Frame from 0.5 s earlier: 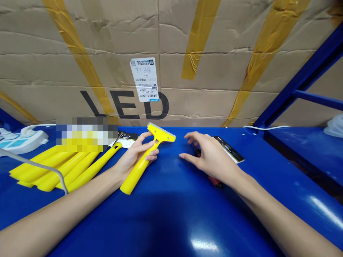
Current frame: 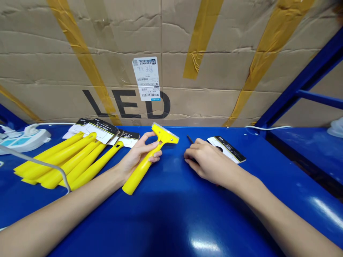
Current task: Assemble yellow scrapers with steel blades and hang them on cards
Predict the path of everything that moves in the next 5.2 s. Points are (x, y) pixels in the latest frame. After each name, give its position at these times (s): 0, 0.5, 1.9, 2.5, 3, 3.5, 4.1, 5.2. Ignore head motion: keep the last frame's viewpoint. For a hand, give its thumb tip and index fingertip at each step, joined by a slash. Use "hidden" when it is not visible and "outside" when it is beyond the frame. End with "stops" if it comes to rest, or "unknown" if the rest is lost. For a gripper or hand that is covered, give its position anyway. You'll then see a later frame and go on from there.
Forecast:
yellow scraper with steel blade: (148, 158) (152, 166) (152, 167) (150, 163) (150, 163) (152, 167) (153, 169) (155, 170)
red and black screwdriver: (190, 141) (190, 141) (190, 141) (208, 132) (219, 142) (219, 140) (215, 140) (214, 139)
left hand: (160, 144)/(158, 135) (169, 152)/(167, 144) (168, 151)/(165, 141) (163, 146)/(161, 137) (162, 145)/(159, 138) (167, 147)/(160, 141) (170, 147)/(158, 142) (173, 148)/(159, 142)
right hand: (188, 159)/(189, 165) (186, 147)/(179, 149) (189, 156)/(197, 144) (211, 133)/(205, 129) (224, 139)/(226, 138) (224, 138)/(228, 133) (229, 134)/(228, 130) (228, 134)/(226, 135)

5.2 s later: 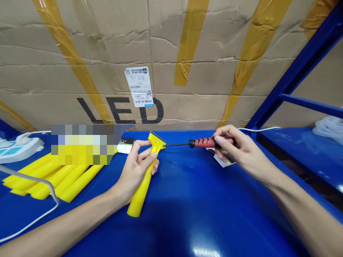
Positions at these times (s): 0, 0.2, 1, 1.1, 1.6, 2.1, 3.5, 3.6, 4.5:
red and black screwdriver: (204, 143) (204, 145) (200, 145) (204, 147) (202, 146) (200, 146) (196, 147) (199, 146) (200, 148)
right hand: (215, 137)/(215, 139) (214, 137)/(214, 139) (211, 142)/(211, 139) (217, 134)/(217, 142) (214, 137)/(214, 140) (212, 141)/(211, 140) (207, 146)/(206, 141) (209, 141)/(208, 143) (204, 143)/(204, 145)

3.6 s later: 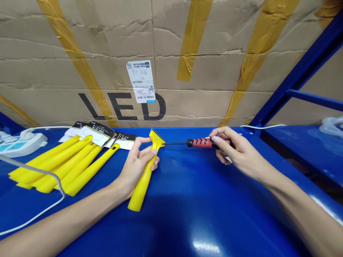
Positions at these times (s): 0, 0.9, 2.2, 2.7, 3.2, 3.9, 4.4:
right hand: (213, 137)/(211, 140) (207, 140)/(207, 142) (215, 144)/(214, 135) (217, 135)/(216, 133) (219, 131)/(214, 136) (216, 133)/(212, 136) (213, 135)/(208, 135)

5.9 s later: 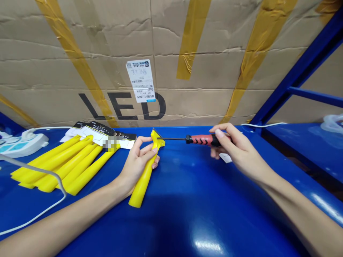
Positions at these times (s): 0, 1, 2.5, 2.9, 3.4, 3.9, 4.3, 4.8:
red and black screwdriver: (201, 139) (202, 142) (198, 139) (199, 140) (202, 141) (214, 132) (203, 150) (198, 154)
left hand: (162, 148)/(152, 142) (163, 148)/(152, 142) (162, 147)/(150, 141) (162, 148)/(152, 142) (164, 150)/(154, 143) (159, 143)/(154, 135) (163, 144)/(162, 145) (167, 146)/(162, 148)
right hand: (215, 132)/(210, 133) (216, 130)/(211, 136) (212, 139)/(208, 134) (212, 139)/(210, 135) (209, 135)/(210, 138) (221, 126)/(216, 133) (200, 148)/(200, 136) (192, 154)/(189, 148)

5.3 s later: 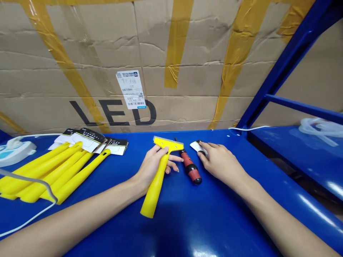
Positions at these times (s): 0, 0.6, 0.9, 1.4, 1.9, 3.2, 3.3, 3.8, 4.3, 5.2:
yellow scraper with steel blade: (159, 176) (153, 164) (155, 154) (156, 147) (157, 148) (153, 147) (153, 146) (152, 145) (153, 145) (179, 166)
black and white hang card: (199, 147) (203, 144) (196, 152) (187, 154) (192, 168) (174, 155) (174, 153) (160, 170) (161, 166) (169, 148)
left hand: (171, 147)/(170, 148) (158, 142)/(160, 144) (155, 134)/(155, 132) (153, 132)/(144, 122) (154, 134)/(146, 124) (153, 133)/(146, 126) (152, 133)/(147, 126) (154, 131)/(133, 123) (149, 130)/(135, 125) (163, 135)/(165, 131)
right hand: (200, 151)/(200, 143) (206, 142)/(200, 135) (202, 151)/(196, 136) (196, 157)/(188, 131) (201, 162)/(192, 147) (187, 158)/(187, 155) (186, 158)/(184, 154) (172, 173)/(189, 173) (171, 170)/(190, 170) (176, 158)/(187, 156)

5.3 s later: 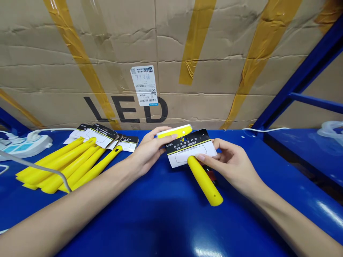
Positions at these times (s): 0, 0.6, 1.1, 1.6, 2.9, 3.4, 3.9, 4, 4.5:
yellow scraper with steel blade: (196, 168) (205, 182) (211, 184) (209, 191) (175, 152) (112, 139) (72, 140) (71, 142) hidden
black and white hang card: (191, 148) (192, 146) (194, 143) (192, 147) (198, 139) (137, 121) (89, 123) (89, 127) (89, 133)
left hand: (178, 135)/(177, 129) (178, 135)/(184, 139) (189, 148)/(190, 145) (188, 147)/(183, 136) (181, 160)/(181, 157) (114, 146)/(120, 135) (68, 145)/(72, 137) (68, 147)/(70, 140) (87, 136)/(91, 138)
right hand: (196, 156)/(205, 155) (199, 153)/(212, 154) (202, 151)/(218, 147) (204, 150)/(214, 128) (206, 140)/(204, 140) (142, 120)/(147, 123) (98, 118)/(105, 122) (97, 123)/(104, 126) (113, 123)/(119, 129)

